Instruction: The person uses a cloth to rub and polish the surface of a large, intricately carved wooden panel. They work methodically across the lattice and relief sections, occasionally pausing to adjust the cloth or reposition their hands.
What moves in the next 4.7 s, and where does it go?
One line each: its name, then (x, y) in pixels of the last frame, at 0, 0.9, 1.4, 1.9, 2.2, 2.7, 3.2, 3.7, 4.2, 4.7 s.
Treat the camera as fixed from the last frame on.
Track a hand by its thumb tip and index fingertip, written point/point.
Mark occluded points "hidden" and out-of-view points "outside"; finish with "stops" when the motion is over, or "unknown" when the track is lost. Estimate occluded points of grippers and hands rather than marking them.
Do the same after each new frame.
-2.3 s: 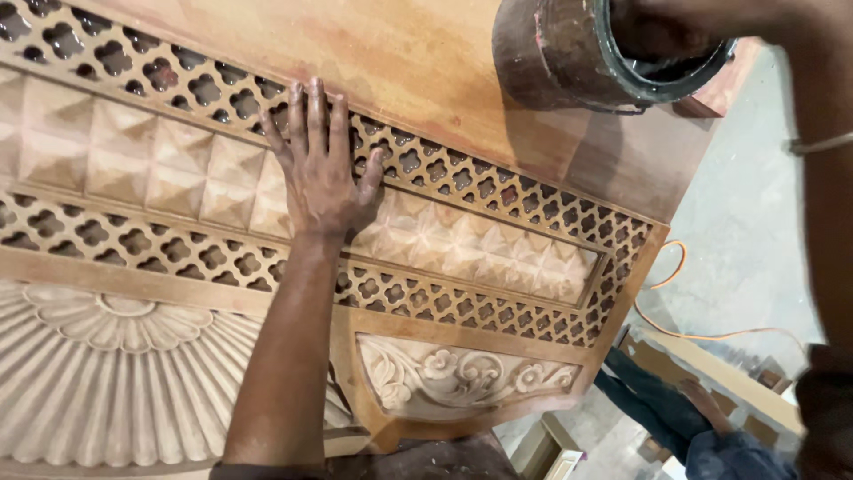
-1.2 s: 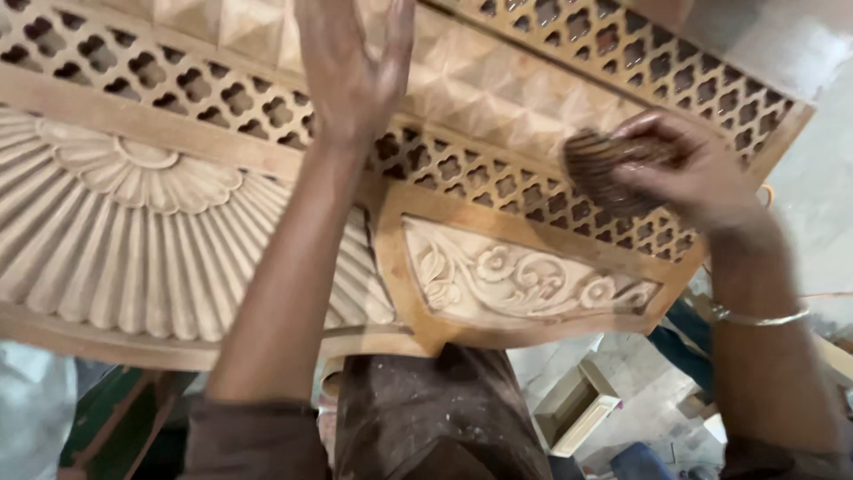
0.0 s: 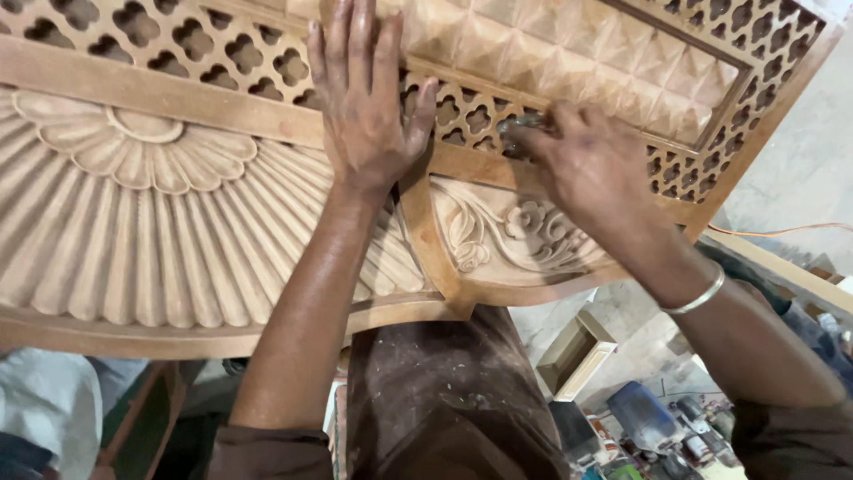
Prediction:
brown patterned polishing cloth: (524, 136) (537, 146) (530, 148) (523, 139) (525, 142) (526, 143) (507, 134) (524, 143) (526, 131) (510, 118)
left hand: (426, 78)/(383, 8) (422, 66)/(387, 6) (435, 62)/(402, 1) (432, 63)/(397, 6) (432, 63)/(395, 6) (434, 62)/(395, 3) (431, 64)/(395, 8) (432, 63)/(398, 5) stops
right hand: (545, 153)/(525, 132) (545, 177)/(548, 121) (543, 181)/(536, 134) (529, 170)/(518, 134) (547, 169)/(522, 142) (530, 170)/(520, 136) (503, 150)/(514, 115) (540, 138)/(516, 109) (522, 128)/(518, 108) (516, 98)/(521, 103)

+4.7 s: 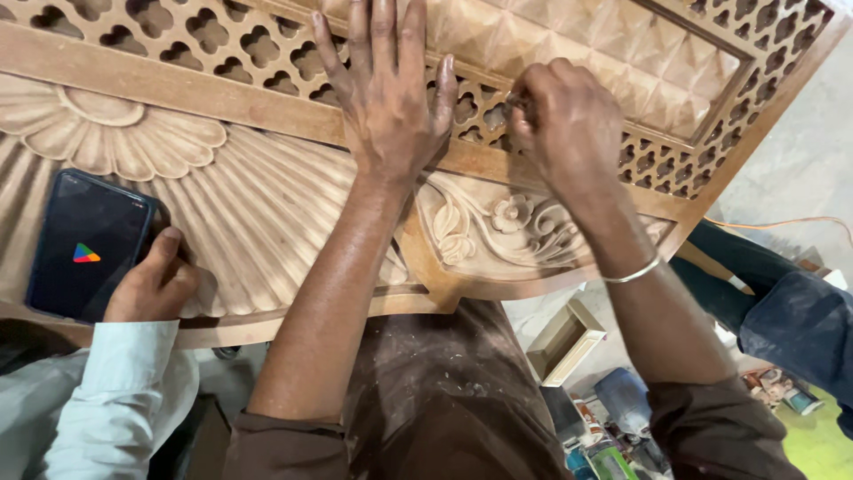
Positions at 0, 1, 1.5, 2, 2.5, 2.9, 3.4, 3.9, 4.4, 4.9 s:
brown patterned polishing cloth: (521, 112) (497, 100) (504, 101) (528, 123) (502, 107) (506, 108) (431, 75) (634, 142) (548, 114) (575, 118)
left hand: (445, 55)/outside (454, 58)/(421, 3) (448, 61)/(418, 6) (446, 58)/(419, 10) (445, 55)/(417, 14) (438, 55)/(412, 11) (355, 78)/outside (425, 83)/(396, 11) (417, 81)/(384, 6) (468, 85)/(438, 20)
right hand: (528, 91)/(533, 96) (497, 98)/(506, 79) (508, 127)/(502, 86) (527, 130)/(515, 81) (536, 130)/(499, 91) (512, 150)/(500, 95) (458, 117)/(433, 62) (629, 168)/(649, 113) (569, 144)/(548, 95) (571, 140)/(568, 98)

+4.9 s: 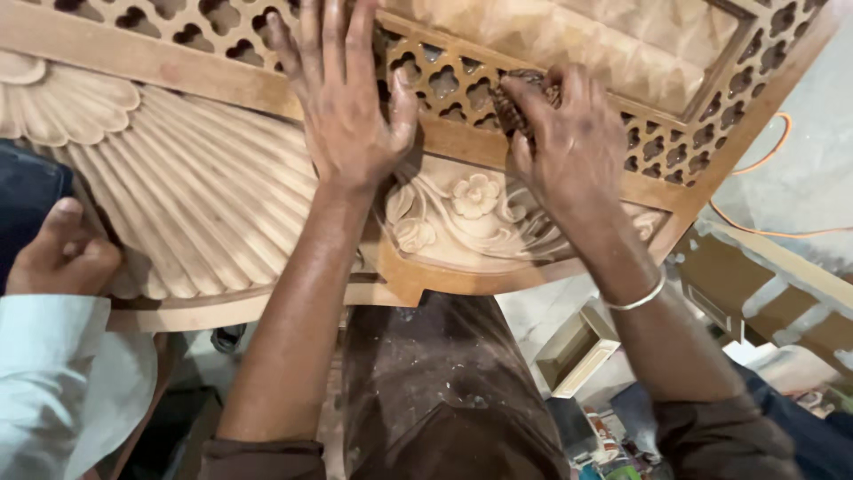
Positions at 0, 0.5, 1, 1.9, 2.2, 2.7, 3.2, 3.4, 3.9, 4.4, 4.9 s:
brown patterned polishing cloth: (521, 101) (546, 107) (499, 82) (544, 117) (541, 99) (530, 104) (541, 106) (529, 110) (554, 102) (511, 85) (510, 75)
right hand: (519, 126)/(512, 79) (550, 96)/(533, 49) (492, 83)/(498, 67) (531, 121)/(531, 90) (544, 93)/(544, 80) (528, 108)/(532, 87) (537, 134)/(536, 81) (540, 138)/(531, 88) (555, 98)/(543, 68) (510, 70)/(517, 71) (507, 57)/(518, 55)

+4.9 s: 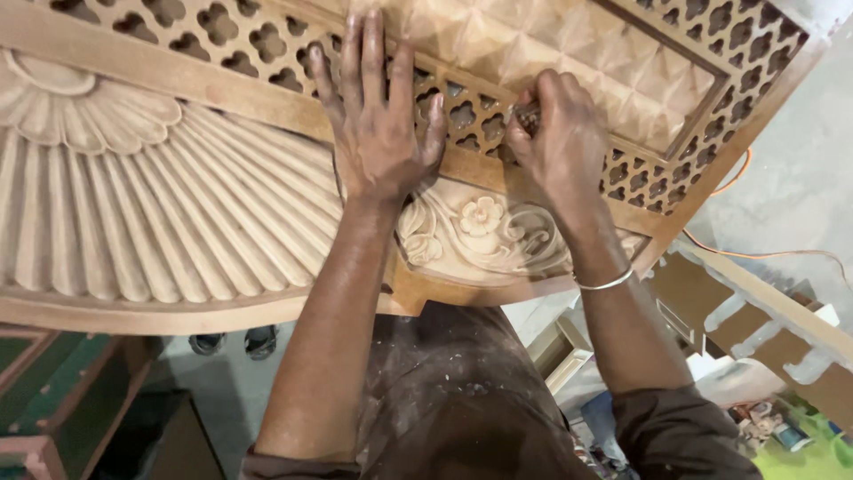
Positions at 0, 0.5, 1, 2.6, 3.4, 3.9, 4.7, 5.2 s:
brown patterned polishing cloth: (525, 119) (521, 98) (582, 113) (515, 137) (653, 143) (686, 106) outside outside
left hand: (435, 97)/(405, 39) (437, 84)/(412, 22) (328, 1)/outside outside (388, 2)/outside (376, 7)/outside (390, 25)/outside (392, 42)/outside
right hand: (523, 103)/(532, 101) (518, 112)/(528, 95) (580, 140)/(606, 82) (510, 157)/(503, 117) (642, 175)/(671, 133) (686, 123)/(691, 86) (680, 7)/outside outside

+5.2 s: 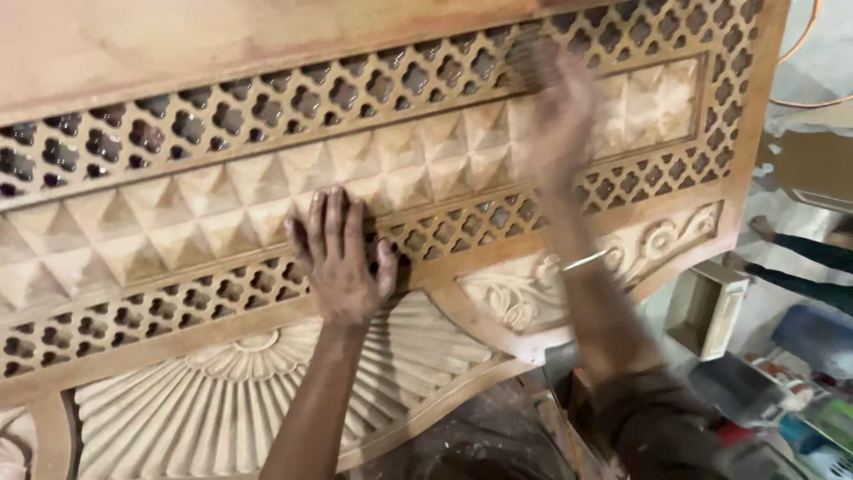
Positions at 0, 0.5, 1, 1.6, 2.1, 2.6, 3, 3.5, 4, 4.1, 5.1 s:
brown patterned polishing cloth: (530, 61) (555, 26) (265, 190) outside outside outside outside (242, 343) (341, 314) (260, 346) (427, 309)
left hand: (378, 240)/(354, 201) (367, 243)/(322, 202) (299, 334)/(264, 304) outside outside outside outside (27, 461)/outside (41, 452)/outside (38, 459)/outside (166, 393)/(121, 374)
right hand: (530, 89)/(544, 52) (534, 42)/(516, 24) unknown

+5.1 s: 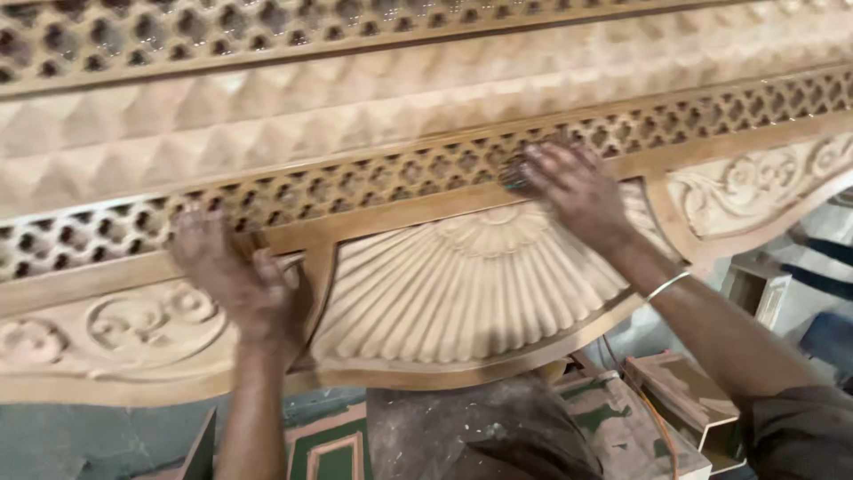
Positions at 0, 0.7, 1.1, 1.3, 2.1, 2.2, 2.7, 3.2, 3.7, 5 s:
brown patterned polishing cloth: (525, 173) (467, 156) (696, 120) (787, 114) (584, 289) (590, 344) (656, 408) (808, 399) outside outside
left hand: (261, 244)/(214, 213) (431, 203)/(402, 164) (432, 204)/(399, 165) (431, 201)/(403, 160) (465, 293)/(446, 255) (490, 347)/(473, 306) (535, 385)/(531, 362) (790, 409)/(764, 380) outside outside
right hand: (551, 193)/(529, 167) (505, 173)/(478, 142) (718, 133)/(713, 111) (783, 140)/(801, 107) (586, 306)/(577, 263) (594, 354)/(588, 305) (666, 457)/(659, 376) (823, 441)/(827, 377) outside outside

